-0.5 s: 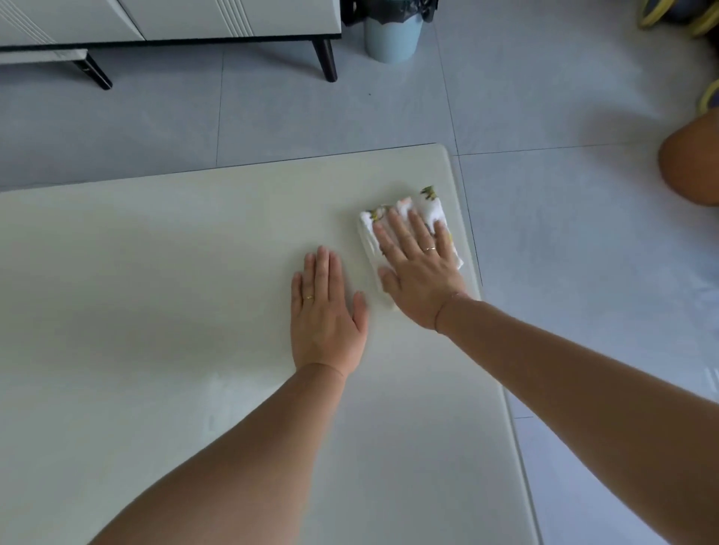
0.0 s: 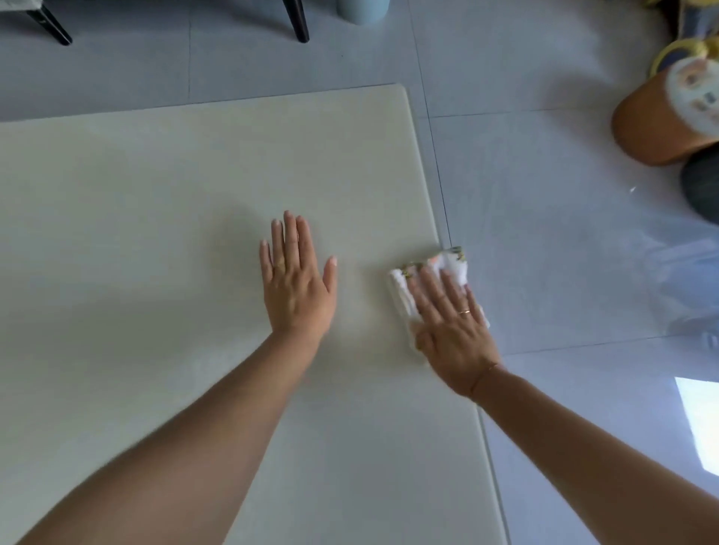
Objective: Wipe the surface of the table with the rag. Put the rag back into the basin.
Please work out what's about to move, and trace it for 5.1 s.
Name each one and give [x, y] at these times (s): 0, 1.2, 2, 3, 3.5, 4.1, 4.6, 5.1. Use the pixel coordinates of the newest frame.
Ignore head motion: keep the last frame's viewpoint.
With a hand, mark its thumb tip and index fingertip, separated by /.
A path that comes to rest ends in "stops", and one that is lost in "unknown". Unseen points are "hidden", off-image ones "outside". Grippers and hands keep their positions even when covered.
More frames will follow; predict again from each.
white patterned rag: [437, 301] outside outside hidden hidden outside outside outside
left hand: [328, 259]/[296, 224] [378, 442]/[351, 392] outside unknown
right hand: [422, 321]/[415, 275] outside/[470, 541] outside unknown

